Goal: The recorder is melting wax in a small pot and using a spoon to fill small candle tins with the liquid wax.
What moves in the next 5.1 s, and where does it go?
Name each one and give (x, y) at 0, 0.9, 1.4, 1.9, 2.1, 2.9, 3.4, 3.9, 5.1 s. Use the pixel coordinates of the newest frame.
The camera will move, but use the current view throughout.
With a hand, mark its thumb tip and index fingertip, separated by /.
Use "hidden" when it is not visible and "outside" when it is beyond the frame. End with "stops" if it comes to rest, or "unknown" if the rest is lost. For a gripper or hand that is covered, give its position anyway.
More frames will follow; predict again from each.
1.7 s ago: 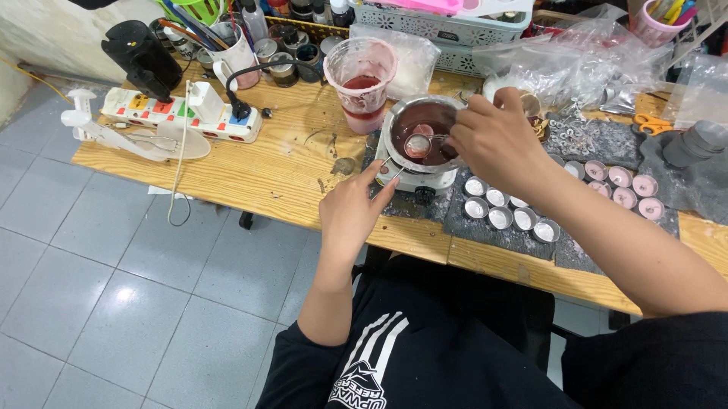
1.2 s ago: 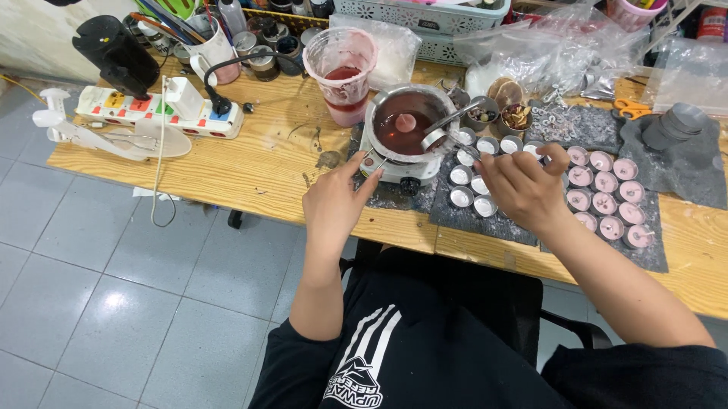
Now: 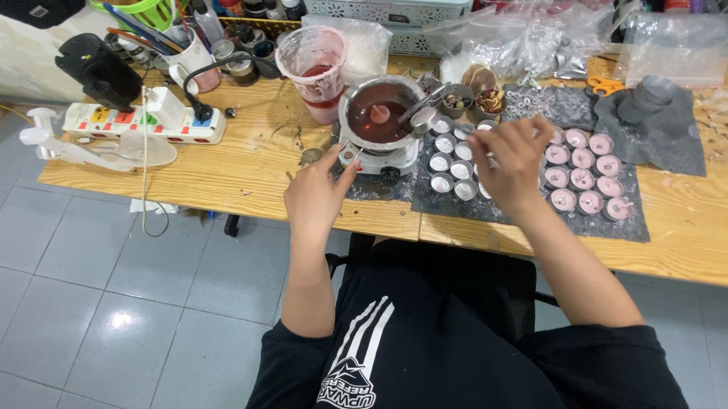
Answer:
metal spoon: (421, 103) (421, 103) (421, 103) (421, 103) (420, 109) (403, 93) (392, 99) (383, 113) (390, 103)
metal tweezers: (457, 126) (563, 178) (513, 161) (499, 184) stops
small round candle tin: (422, 117) (541, 190) (535, 190) (530, 191) hidden hidden hidden hidden hidden
right hand: (470, 137)/(477, 138) (563, 186)/(571, 176) (506, 165)/(503, 147) (457, 132)/(463, 92) (435, 106)/(428, 93) (431, 98)/(423, 93) (411, 111)/(404, 104) (403, 122)/(396, 113) (407, 120)/(397, 113)

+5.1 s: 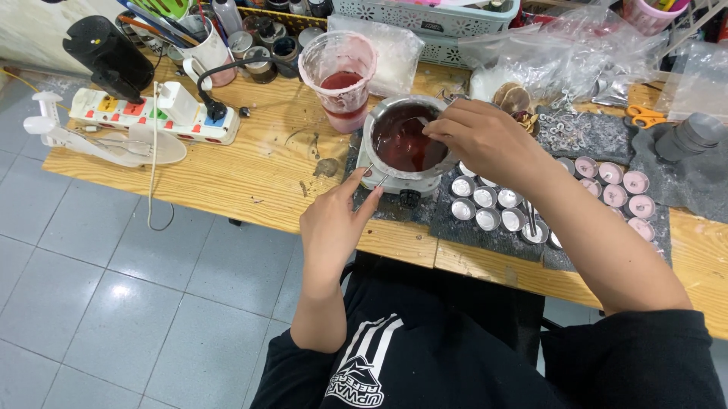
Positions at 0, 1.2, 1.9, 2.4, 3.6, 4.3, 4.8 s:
metal spoon: (423, 125) (438, 118) (441, 132) (427, 140) (440, 127) (446, 148) (452, 127)
right hand: (440, 143)/(429, 135) (453, 125)/(451, 123) (472, 112)/(460, 121) (445, 147)/(439, 142) (459, 139)/(455, 133) (456, 129)/(456, 137) (485, 106)/(485, 119)

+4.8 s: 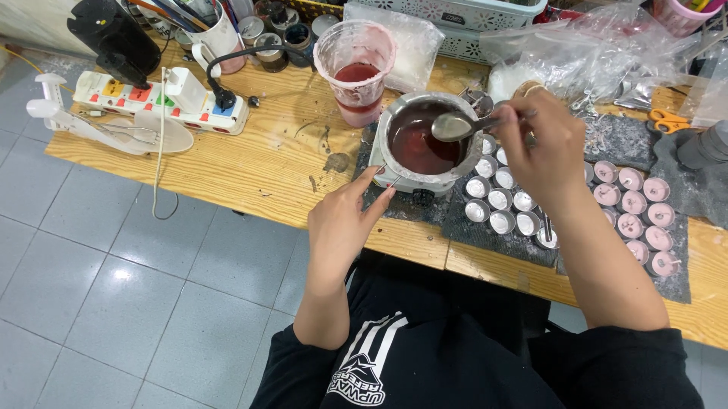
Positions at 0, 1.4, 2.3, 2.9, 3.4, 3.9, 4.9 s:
metal spoon: (473, 125) (417, 132) (445, 144) (451, 140) (448, 129) stops
right hand: (507, 104)/(506, 117) (436, 145)/(429, 136) (463, 170)/(456, 160) (467, 170)/(461, 157) (460, 141)/(458, 135) (458, 154)/(456, 144) (459, 122)/(464, 121)

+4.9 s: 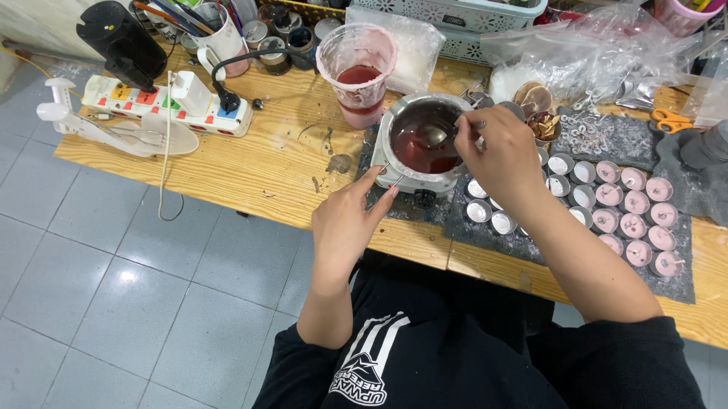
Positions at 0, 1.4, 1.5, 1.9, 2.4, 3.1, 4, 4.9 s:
metal spoon: (448, 132) (462, 164) stops
metal tweezers: (556, 224) (556, 224) (556, 224) (554, 213) (494, 129) (428, 123) (559, 146) (569, 155)
candle wick with metal base: hidden (406, 145) (406, 145) (406, 145) (409, 139) (414, 131) hidden hidden
right hand: (461, 123)/(466, 122) (560, 134)/(549, 123) (570, 136)/(577, 134) (537, 205)/(557, 205) (507, 137)/(511, 120) (467, 131)/(461, 125) (553, 127)/(542, 116) (541, 134)/(536, 126)

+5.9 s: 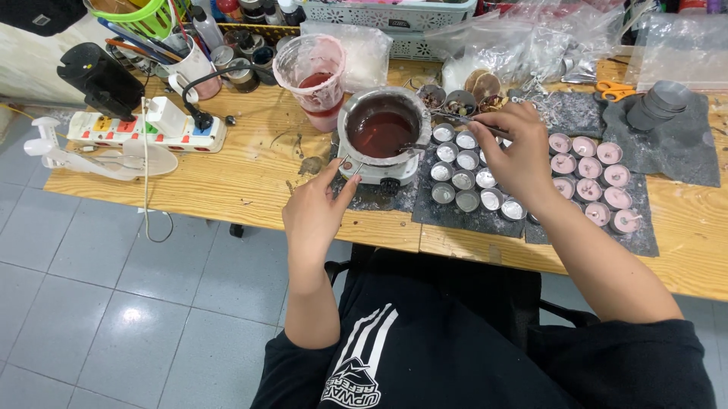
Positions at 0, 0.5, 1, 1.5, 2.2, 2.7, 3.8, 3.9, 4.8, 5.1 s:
metal spoon: (414, 147) (414, 147) (414, 147) (414, 147) (414, 147) (414, 147) (414, 147) (414, 147) (406, 144) (399, 124)
metal tweezers: (469, 122) (485, 113) (607, 101) (558, 135) (547, 140) (569, 123) (560, 133) (536, 151) hidden hidden
candle wick with metal base: (430, 110) (464, 120) (495, 129) (523, 137) (516, 143) (514, 141) (514, 141) (514, 141) hidden hidden
right hand: (472, 128)/(476, 123) (499, 121)/(502, 119) (627, 118)/(622, 117) (567, 141)/(573, 135) (553, 148)/(556, 140) (567, 133)/(570, 127) (568, 138)/(572, 130) (531, 151)/(534, 143) (424, 145)/(420, 137) (419, 124)/(407, 117)

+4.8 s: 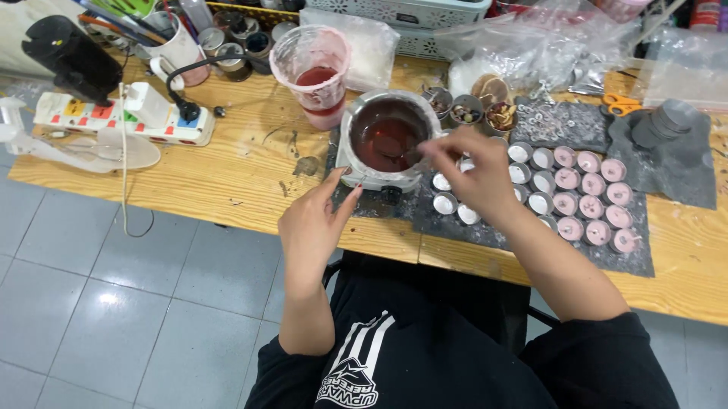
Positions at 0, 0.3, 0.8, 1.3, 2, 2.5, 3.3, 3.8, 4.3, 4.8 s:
small metal melting pot: (390, 134) (390, 134) (390, 134) (390, 134) (390, 134) (390, 134) (390, 134) (385, 124) (387, 120) (391, 119)
metal spoon: (409, 151) (403, 131) (403, 122) (404, 127) (413, 125) (414, 132) (418, 132) (426, 118) (417, 85) (392, 76)
metal tweezers: hidden hidden hidden hidden (501, 201) (501, 201) (501, 201) (501, 201) (554, 207) outside
left hand: (359, 191)/(342, 168) (361, 192)/(341, 170) (362, 193)/(342, 170) (352, 188)/(337, 164) (346, 184)/(333, 159) (347, 185)/(332, 160) (349, 185)/(333, 160) (347, 187)/(327, 160) (406, 222)/(410, 201) (482, 189)/(494, 168)
right hand: (429, 154)/(426, 146) (425, 133)/(414, 125) (421, 129)/(417, 125) (425, 127)/(418, 126) (436, 118)/(432, 121) (443, 110)/(430, 116) (435, 118)/(425, 122) (511, 159)/(524, 158) (530, 167)/(538, 168) (691, 151)/(687, 150)

